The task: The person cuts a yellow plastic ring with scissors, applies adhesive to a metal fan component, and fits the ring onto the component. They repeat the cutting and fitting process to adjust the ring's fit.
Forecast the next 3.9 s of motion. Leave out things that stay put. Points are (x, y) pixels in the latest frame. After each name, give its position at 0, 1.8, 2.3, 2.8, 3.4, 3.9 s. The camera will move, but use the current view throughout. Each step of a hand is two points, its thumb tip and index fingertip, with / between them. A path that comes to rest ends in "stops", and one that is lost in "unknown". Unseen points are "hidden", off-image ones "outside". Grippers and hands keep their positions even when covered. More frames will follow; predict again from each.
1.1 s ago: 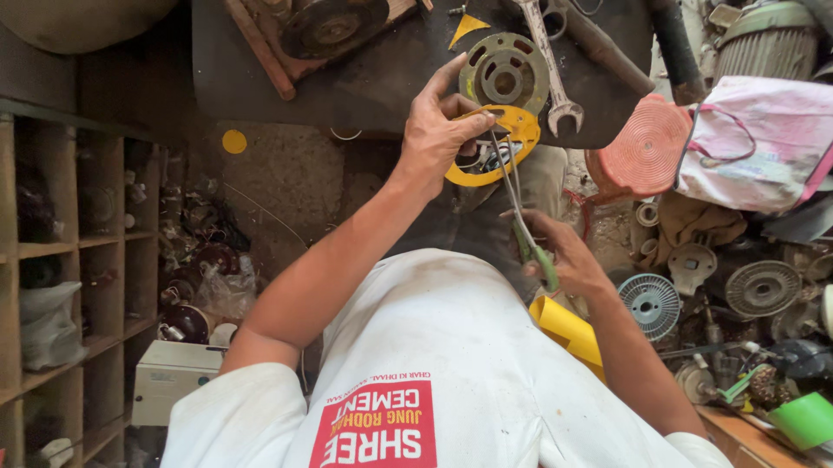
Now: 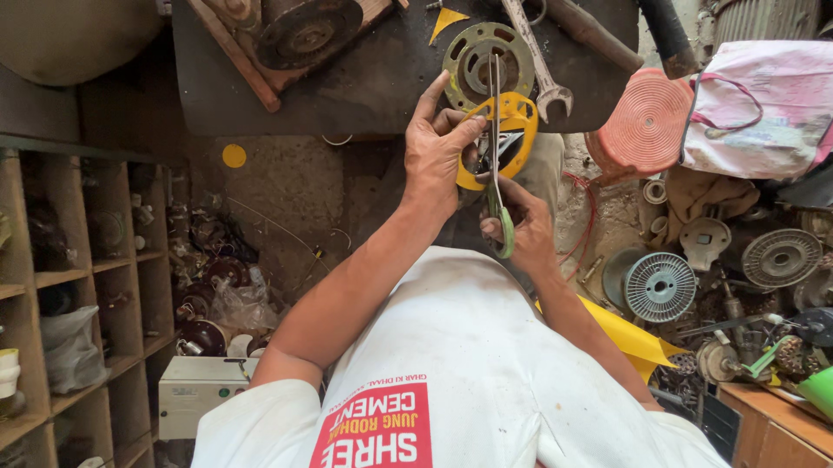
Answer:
green-handled scissors: (496, 182) hidden (630, 5) stops
yellow plastic ring: (495, 139) (481, 159) (486, 172) (479, 169) (473, 161) (471, 155)
left hand: (481, 122)/(452, 75) (458, 139)/(441, 100) (465, 150)/(451, 112) (471, 154)/(459, 109) (472, 145)/(441, 86) (460, 132)/(425, 86)

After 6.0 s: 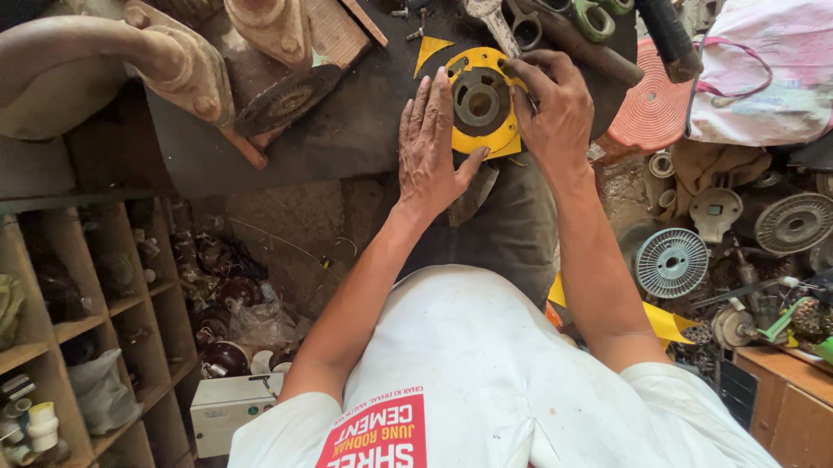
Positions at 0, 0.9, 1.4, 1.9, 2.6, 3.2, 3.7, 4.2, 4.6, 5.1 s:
yellow plastic ring: hidden hidden hidden hidden outside (498, 71) (493, 89) (492, 97) (495, 94) (525, 81)
left hand: (483, 150)/(442, 80) (477, 167)/(440, 110) (478, 157)/(438, 100) (479, 156)/(430, 95) (481, 145)/(424, 82) (483, 148)/(414, 81) (464, 144)/(407, 75) stops
right hand: (516, 89)/(510, 62) (497, 82)/(486, 64) (494, 79)/(487, 62) (502, 65)/(496, 42) outside (560, 98)/(529, 85) (536, 121)/(526, 101) (518, 93)/(529, 47) (522, 80)/(528, 38) (556, 50)/(546, 20)

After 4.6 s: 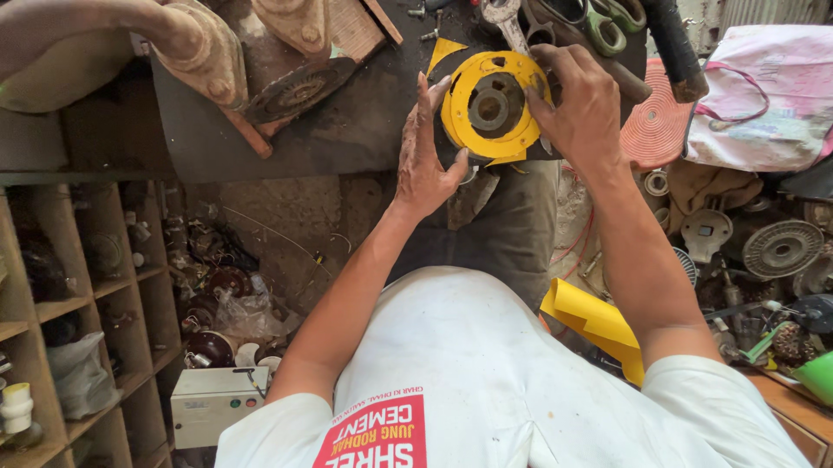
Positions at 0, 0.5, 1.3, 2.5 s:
yellow plastic ring: (500, 101) (531, 90) (497, 100) (497, 103)
left hand: (463, 151)/(416, 78) (468, 148)/(414, 72) (471, 136)/(412, 69) (466, 134)/(416, 67)
right hand: (528, 89)/(537, 48) (563, 62)/(556, 32) (501, 73)/(498, 45) (505, 74)/(503, 45)

